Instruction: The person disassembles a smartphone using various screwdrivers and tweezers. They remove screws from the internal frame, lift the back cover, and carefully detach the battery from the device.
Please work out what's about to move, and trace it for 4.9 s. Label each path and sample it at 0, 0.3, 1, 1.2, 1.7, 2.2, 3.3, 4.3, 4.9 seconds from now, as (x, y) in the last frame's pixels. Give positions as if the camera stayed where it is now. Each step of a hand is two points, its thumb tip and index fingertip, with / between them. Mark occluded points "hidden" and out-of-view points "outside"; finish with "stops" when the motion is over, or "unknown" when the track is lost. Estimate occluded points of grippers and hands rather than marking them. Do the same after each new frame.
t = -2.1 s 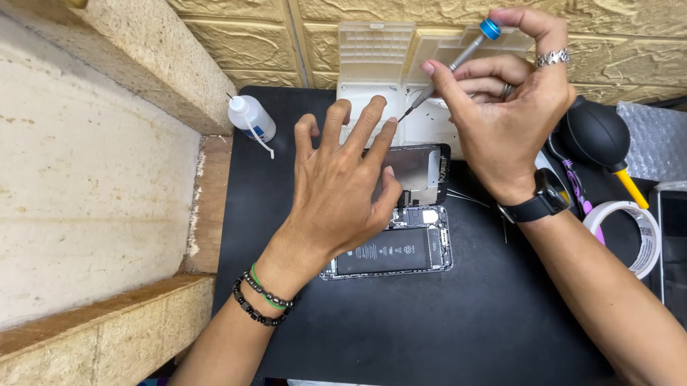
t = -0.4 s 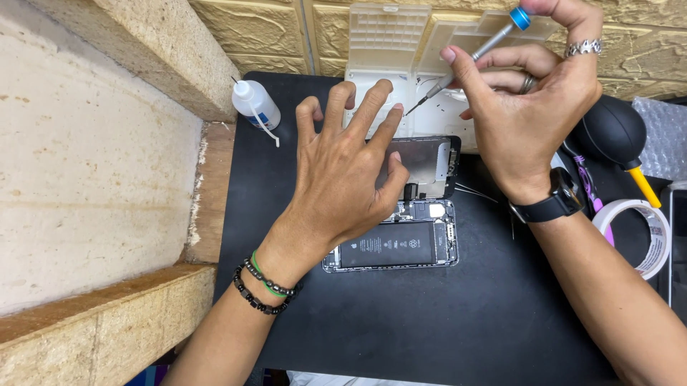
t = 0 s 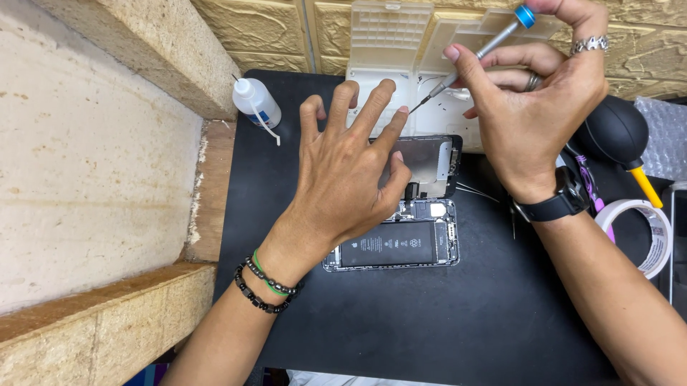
blue-capped screwdriver: (472, 60) (473, 60) (468, 64) (466, 63) (463, 65) (467, 63) (564, 134) (487, 194) (497, 192)
left hand: (398, 156)/(404, 112) (397, 156)/(402, 113) (398, 155)/(394, 117) (398, 152)/(396, 116) (397, 152)/(396, 113) (399, 150)/(397, 113) (373, 157)/(381, 145) (389, 189)/(389, 169) (406, 211)/(396, 205)
right hand: (451, 42)/(532, 12) (454, 38)/(534, 14) (439, 42)/(524, 17) (436, 43)/(522, 14) (432, 46)/(517, 15) (436, 41)/(523, 14) (535, 116)/(572, 116) (467, 183)/(536, 170) (477, 178)/(525, 177)

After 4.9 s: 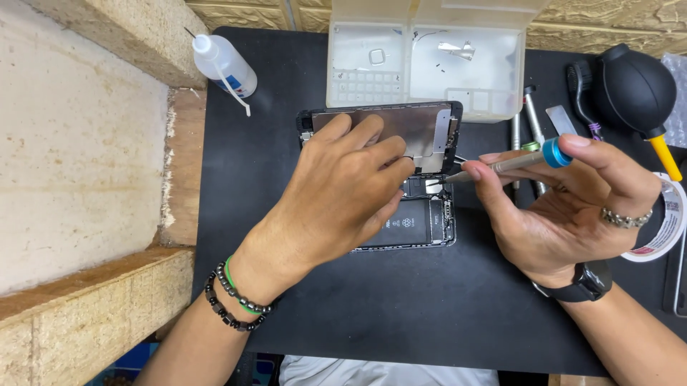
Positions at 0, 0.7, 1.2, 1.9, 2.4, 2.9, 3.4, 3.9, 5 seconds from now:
blue-capped screwdriver: (498, 167) (444, 176) (409, 192) (394, 223) (397, 207) (383, 207) (404, 223) (418, 189) (430, 215)
phone screen panel: (384, 134) (380, 141) (384, 142) (387, 142) (392, 140) (398, 140) (370, 147) (375, 147) (371, 152)
left hand: (397, 188)/(385, 183) (367, 116)/(366, 96) (368, 114)/(367, 107) (371, 118)/(376, 105) (375, 111)/(381, 104) (379, 108)/(384, 107) (350, 120)/(356, 116) (343, 113)/(347, 123) (330, 115)/(341, 133)
right hand: (476, 150)/(532, 149) (414, 202)/(418, 140) (404, 193)/(407, 184) (415, 201)/(399, 205) (435, 194)/(409, 198) (417, 188)/(401, 195) (400, 212)/(390, 200) (403, 186)/(414, 189) (420, 202)/(403, 196)

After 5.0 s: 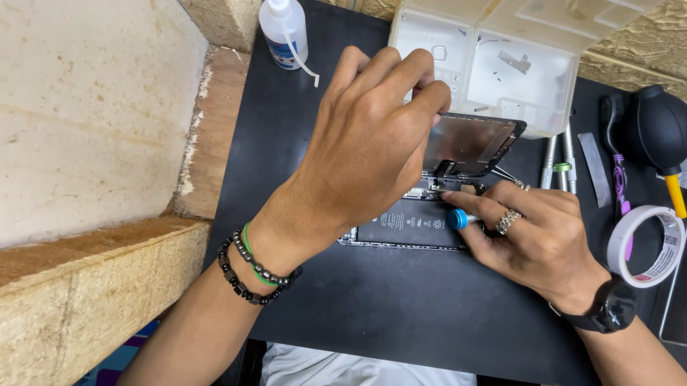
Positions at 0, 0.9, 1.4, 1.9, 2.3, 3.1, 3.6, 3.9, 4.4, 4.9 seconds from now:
blue-capped screwdriver: (473, 219) (460, 200) (451, 225) (453, 220) (500, 198) (379, 220) (373, 222) (370, 224) (365, 226) (399, 209)
left hand: (414, 100)/(422, 121) (427, 101)/(431, 117) (432, 105)/(434, 119) (430, 103)/(431, 118) (429, 115)/(438, 126) (406, 115)/(417, 134) (408, 120)/(418, 133) (409, 121)/(415, 137) (417, 119)/(422, 138) (419, 119)/(421, 133)
right hand: (464, 205)/(448, 196) (455, 193)/(467, 197) (443, 200)/(458, 211) (445, 205)/(454, 202) (469, 185)/(474, 193) (388, 195)/(414, 213) (387, 188)/(426, 206) (382, 191)/(422, 216) (369, 204)/(378, 214) (382, 199)/(398, 200)

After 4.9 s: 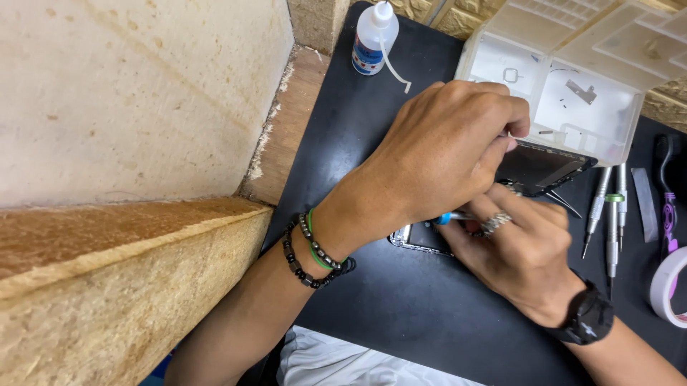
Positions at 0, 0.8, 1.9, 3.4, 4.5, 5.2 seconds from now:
blue-capped screwdriver: (459, 217) (555, 291) outside outside outside (589, 218)
phone screen panel: (526, 166) (514, 136) (340, 151) (328, 165) stops
open phone body with battery: (432, 235) (432, 235) (432, 235) (432, 235) (461, 243) (464, 246)
left hand: (502, 133)/(501, 147) (545, 115)/(573, 107) (372, 194)/(327, 159) unknown
right hand: (444, 206)/(460, 208) (525, 258)/(545, 267) outside outside outside (596, 211)/(632, 212)

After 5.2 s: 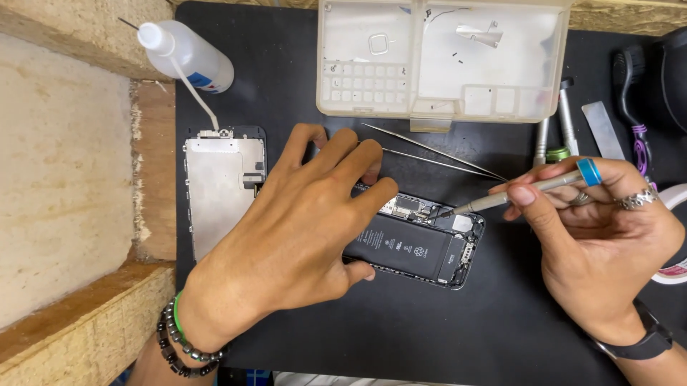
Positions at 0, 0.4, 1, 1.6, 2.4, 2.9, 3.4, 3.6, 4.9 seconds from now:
blue-capped screwdriver: (511, 195) (513, 197) (507, 188) (512, 202) (502, 186) (502, 187) (501, 192) (514, 185) (586, 172)
left hand: (368, 276)/(369, 207) (370, 279)/(367, 208) (370, 280)/(368, 208) (371, 279)/(367, 209) (371, 278)/(372, 207) (370, 277)/(372, 207) (372, 281)/(376, 204) (372, 278)/(377, 203) (374, 284)/(387, 199)
right hand: (519, 184)/(558, 180) (517, 187)/(560, 187) (517, 174)/(545, 175) (520, 196)/(566, 195) (510, 171)/(530, 173) (508, 170)/(528, 175) (510, 182)/(524, 178) (526, 175)/(542, 168) (528, 157)/(586, 99)

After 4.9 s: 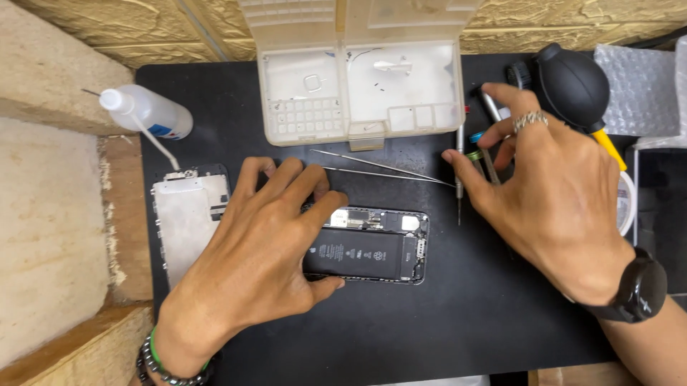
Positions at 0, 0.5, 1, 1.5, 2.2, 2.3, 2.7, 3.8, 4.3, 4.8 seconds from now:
blue-capped screwdriver: (488, 163) (469, 177) stops
red-capped screwdriver: (459, 163) (468, 161) (509, 155) (485, 189) (486, 163) (479, 162) stops
green-capped screwdriver: (479, 169) (479, 169) (479, 169) (479, 169) (479, 169) (479, 169) (468, 195) (436, 200) (431, 203) (406, 248)
black-capped screwdriver: (494, 112) (494, 112) (494, 112) (494, 112) (497, 132) (499, 131) (488, 144) stops
left hand: (341, 288)/(338, 209) (366, 260)/(353, 222) (370, 252)/(354, 238) (372, 249)/(361, 239) (374, 250)/(358, 232) (372, 246)/(358, 229) (360, 229)/(346, 225) (332, 244)/(317, 247) (328, 240)/(315, 242) (322, 238)/(310, 244)
right hand: (454, 159)/(487, 107) (474, 134)/(488, 69) (541, 125)/(563, 94) (508, 178)/(543, 154) (483, 141)/(490, 109) (482, 146)/(492, 115) (475, 201)/(476, 146) (437, 200)/(488, 161) (430, 207)/(476, 171) (389, 259)/(424, 253)

